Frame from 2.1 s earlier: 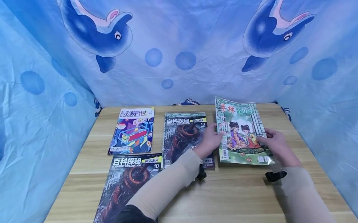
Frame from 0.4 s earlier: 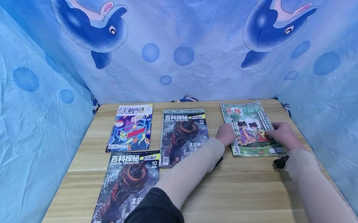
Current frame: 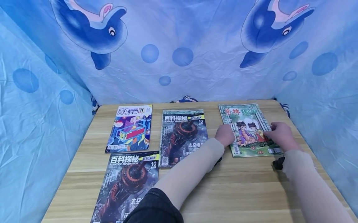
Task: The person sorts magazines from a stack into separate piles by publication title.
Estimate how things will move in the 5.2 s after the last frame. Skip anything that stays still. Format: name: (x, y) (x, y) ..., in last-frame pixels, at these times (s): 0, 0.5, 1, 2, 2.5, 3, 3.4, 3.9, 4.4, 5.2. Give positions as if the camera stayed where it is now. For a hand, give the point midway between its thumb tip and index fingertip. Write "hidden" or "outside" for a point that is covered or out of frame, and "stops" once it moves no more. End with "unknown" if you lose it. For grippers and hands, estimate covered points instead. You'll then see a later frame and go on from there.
left hand: (229, 138) (228, 139) (226, 131) (197, 122) (176, 125) (163, 129) (160, 132) (158, 134) (156, 134) (155, 123)
right hand: (268, 129) (268, 128) (257, 120) (236, 121) (226, 125) (218, 131) (216, 135) (214, 136) (211, 139) (210, 143)

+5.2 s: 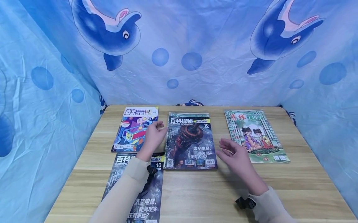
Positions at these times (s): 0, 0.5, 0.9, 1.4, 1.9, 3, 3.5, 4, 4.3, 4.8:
dark science magazine: (190, 141) (190, 141) (190, 141) (190, 142) (190, 142) (193, 140) (191, 144) (177, 153) (165, 162) (147, 181)
left hand: (162, 124) (165, 121) (167, 118) (167, 121) (167, 124) (170, 123) (167, 124) (152, 132) (140, 140) (123, 157)
right hand: (216, 147) (215, 151) (214, 153) (210, 154) (209, 154) (213, 152) (209, 158) (197, 169) (185, 180) (168, 201)

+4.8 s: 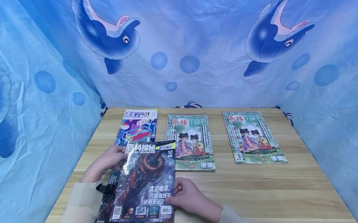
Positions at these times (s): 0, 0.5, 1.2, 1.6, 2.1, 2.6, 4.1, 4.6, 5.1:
dark science magazine: (145, 180) (135, 190) stops
left hand: (123, 158) (113, 167) (112, 167) (116, 154) (137, 138) (157, 131) (160, 132) (162, 133) (163, 134)
right hand: (166, 200) (154, 211) (156, 212) (160, 200) (170, 173) (186, 150) (216, 135) (213, 137) (209, 138)

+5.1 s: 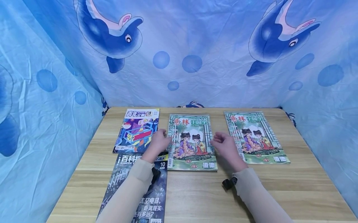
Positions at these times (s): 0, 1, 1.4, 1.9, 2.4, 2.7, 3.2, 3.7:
green magazine with two cartoon girls: (191, 141) (191, 141) (192, 141) (196, 142) (197, 142) (202, 142) (215, 139) (232, 137)
left hand: (165, 134) (167, 135) (169, 135) (173, 134) (175, 137) (178, 135) (191, 134) (209, 131)
right hand: (211, 138) (210, 139) (211, 139) (212, 140) (213, 140) (217, 140) (232, 139) (248, 135)

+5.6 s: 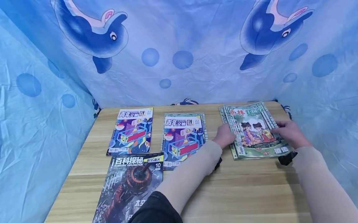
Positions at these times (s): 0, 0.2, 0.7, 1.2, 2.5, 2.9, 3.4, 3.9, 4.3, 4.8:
right hand: (271, 126) (271, 128) (274, 127) (267, 117) (231, 125) (222, 131) (219, 134) (218, 136) (214, 136) (209, 134)

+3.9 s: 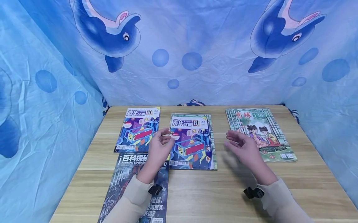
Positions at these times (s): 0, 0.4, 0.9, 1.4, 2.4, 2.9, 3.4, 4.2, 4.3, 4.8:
purple illustrated magazine: (191, 142) (191, 142) (191, 142) (191, 142) (190, 142) (190, 141) (191, 141) (192, 138) (191, 138) (183, 138)
left hand: (168, 133) (167, 133) (166, 132) (168, 131) (169, 131) (171, 131) (173, 133) (171, 130) (170, 130) (161, 131)
right hand: (224, 138) (221, 137) (215, 136) (212, 134) (207, 135) (208, 135) (208, 135) (205, 135) (204, 136) (198, 135)

